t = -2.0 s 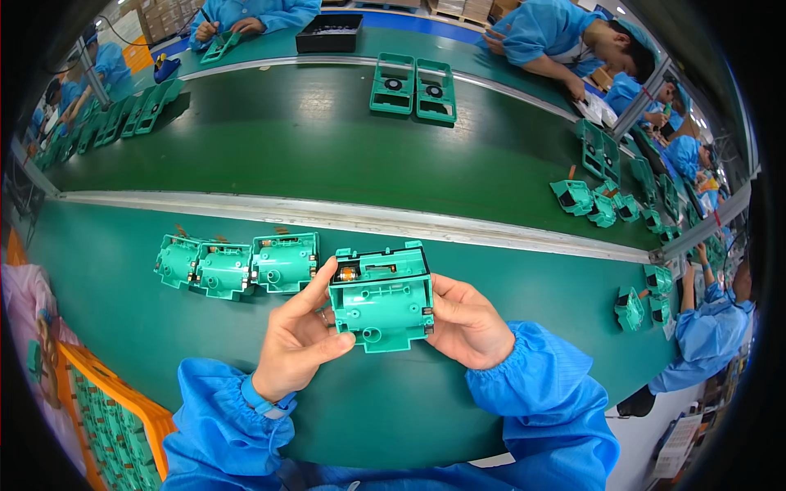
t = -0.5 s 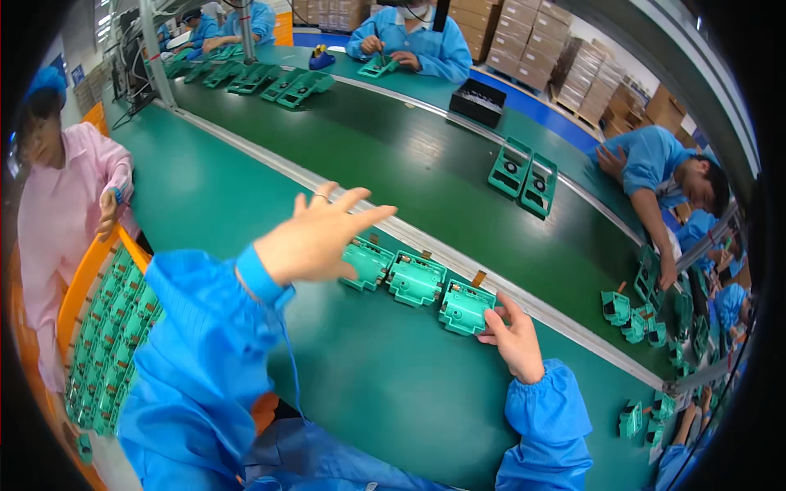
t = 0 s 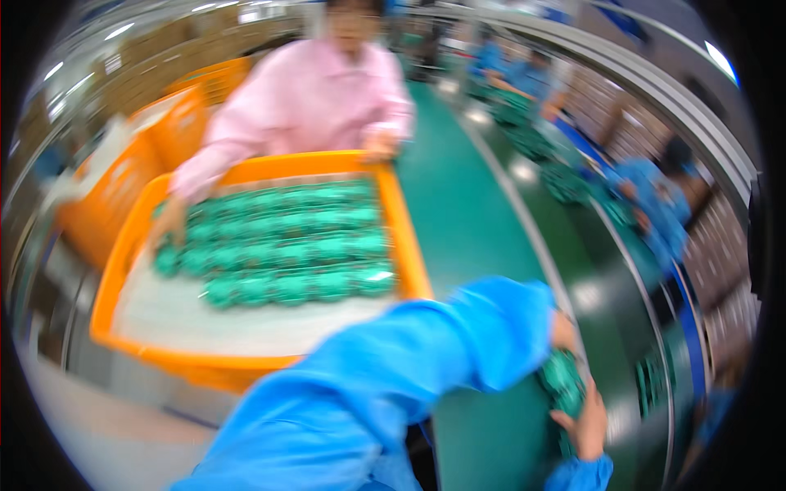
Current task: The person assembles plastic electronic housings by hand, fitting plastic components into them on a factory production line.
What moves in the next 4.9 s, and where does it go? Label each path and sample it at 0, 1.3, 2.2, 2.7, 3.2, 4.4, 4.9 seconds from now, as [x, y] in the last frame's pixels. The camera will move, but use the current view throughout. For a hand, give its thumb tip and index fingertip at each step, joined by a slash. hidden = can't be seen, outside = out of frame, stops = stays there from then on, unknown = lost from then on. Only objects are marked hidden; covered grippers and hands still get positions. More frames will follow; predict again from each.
row of three green plastic housings: [561, 374] [159, 296] [182, 306] [173, 303] stops
green plastic housing with ribbon cable: hidden hidden hidden [543, 437] [566, 420] [133, 229] [157, 245]
left hand: [536, 360]/[572, 356] [135, 310]/[141, 274] [154, 317]/[158, 285] [130, 308]/[137, 278] [145, 266]/[145, 240] [130, 244]/[137, 213] [150, 255]/[157, 234]
right hand: [554, 423]/[592, 382] [179, 314]/[176, 271] [195, 323]/[184, 284] [550, 392]/[585, 342] [546, 440]/[581, 416] [516, 413]/[529, 398] [512, 415]/[521, 404]

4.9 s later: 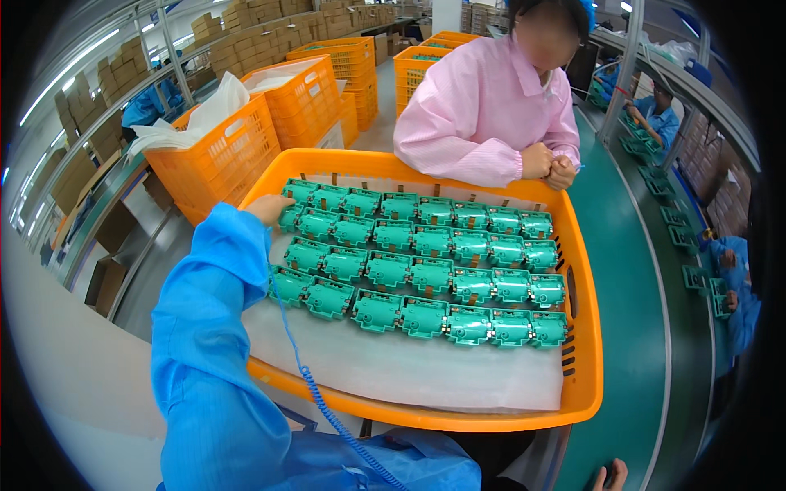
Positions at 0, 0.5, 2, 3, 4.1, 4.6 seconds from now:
left hand: [280, 228]/[293, 205] [612, 458]/[648, 441] outside outside [643, 482]/outside [644, 489]/outside

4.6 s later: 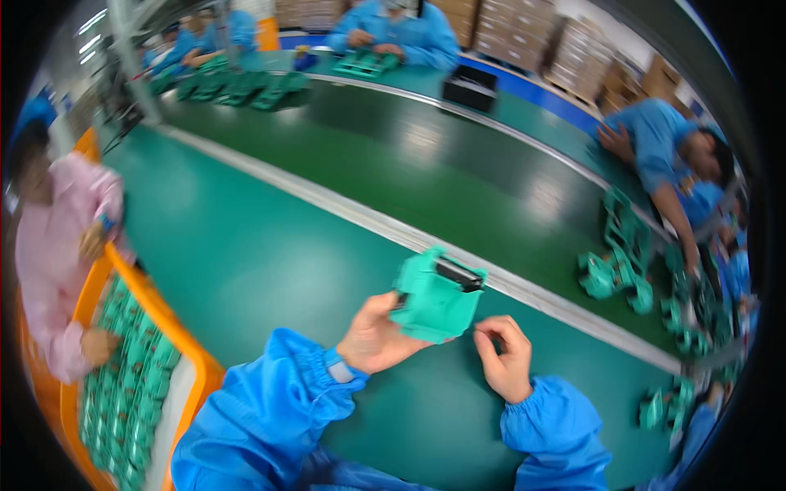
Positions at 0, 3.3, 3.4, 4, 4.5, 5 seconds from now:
green plastic housing with ribbon cable: [597, 275] [597, 275] [597, 275] [597, 275] [510, 294] [488, 299]

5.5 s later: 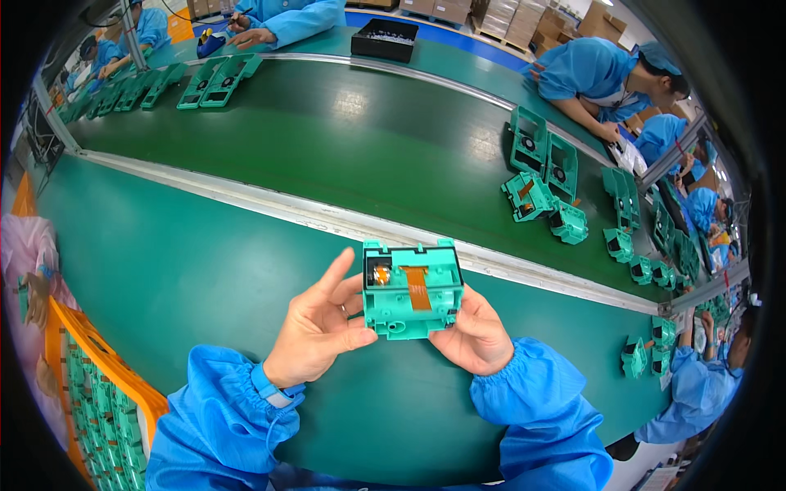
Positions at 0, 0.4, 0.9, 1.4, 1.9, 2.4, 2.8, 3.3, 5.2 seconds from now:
green plastic housing with ribbon cable: [411, 290] [424, 303] [403, 306] [361, 277] [264, 257] [265, 273] stops
green plastic housing with ribbon cable: [527, 195] [527, 195] [527, 195] [527, 195] [525, 197] [453, 299] [455, 305] [460, 305] [410, 311]
left hand: [372, 338]/[357, 251] [386, 349]/[372, 258] [387, 329]/[390, 272] [325, 287]/[346, 246] [275, 270]/[245, 227] [430, 321]/[439, 286] [413, 319]/[412, 270] [433, 340]/[415, 267] [173, 248]/[146, 194]
right hand: [458, 309]/[422, 264] [466, 327]/[437, 275] [434, 344]/[445, 310] [504, 266]/[519, 237] [533, 220]/[526, 165] [473, 316]/[489, 254] [491, 313]/[479, 261] [499, 309]/[480, 268] [483, 315]/[480, 306]

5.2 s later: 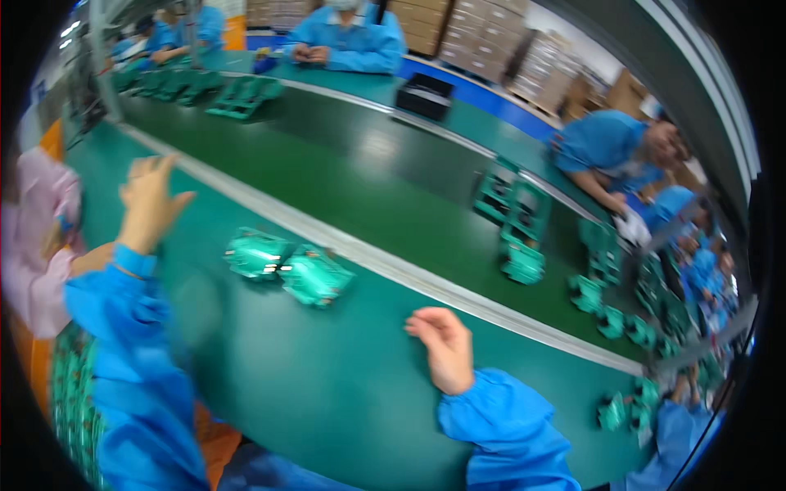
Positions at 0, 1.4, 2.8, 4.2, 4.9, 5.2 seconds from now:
green plastic housing with ribbon cable: hidden [219, 320] [266, 361] [276, 366] stops
left hand: [196, 204]/[190, 157] [254, 353]/[170, 278] [198, 343]/[231, 308] [260, 398]/[254, 355] [256, 403]/[247, 348] [263, 399]/[260, 353]
right hand: [427, 325]/[426, 316] [453, 332]/[453, 329] [459, 335]/[458, 331] [465, 344]/[465, 342] [464, 347]/[463, 346] [464, 350]/[463, 348]

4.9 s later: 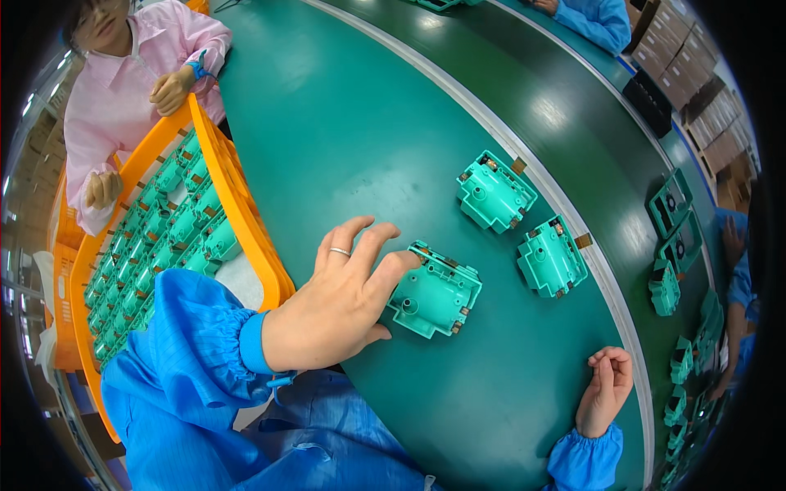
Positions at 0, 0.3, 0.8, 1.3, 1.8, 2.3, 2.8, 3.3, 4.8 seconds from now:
green plastic housing with ribbon cable: [664, 287] [664, 287] [664, 287] [664, 287] [664, 287] [664, 287] [664, 287] [664, 287] [596, 386]
green plastic housing with ribbon cable: [434, 292] [431, 296] [449, 301] [445, 300] [438, 300] [428, 287] [419, 280] [412, 149] [412, 149]
left hand: [375, 330]/[411, 263] [389, 331]/[426, 276] [393, 339]/[429, 283] [394, 338]/[424, 284] [382, 348]/[413, 306] [372, 336]/[398, 304] [366, 324]/[388, 274] [368, 176]/[420, 99] [585, 441]/[648, 358]
right hand: [606, 356]/[604, 355] [605, 359]/[604, 357] [605, 362]/[604, 359] [609, 368]/[608, 365] [433, 416]/[435, 378] [465, 413]/[438, 366] [514, 405]/[480, 380] [597, 409]/[600, 411] [579, 435]/[665, 397]

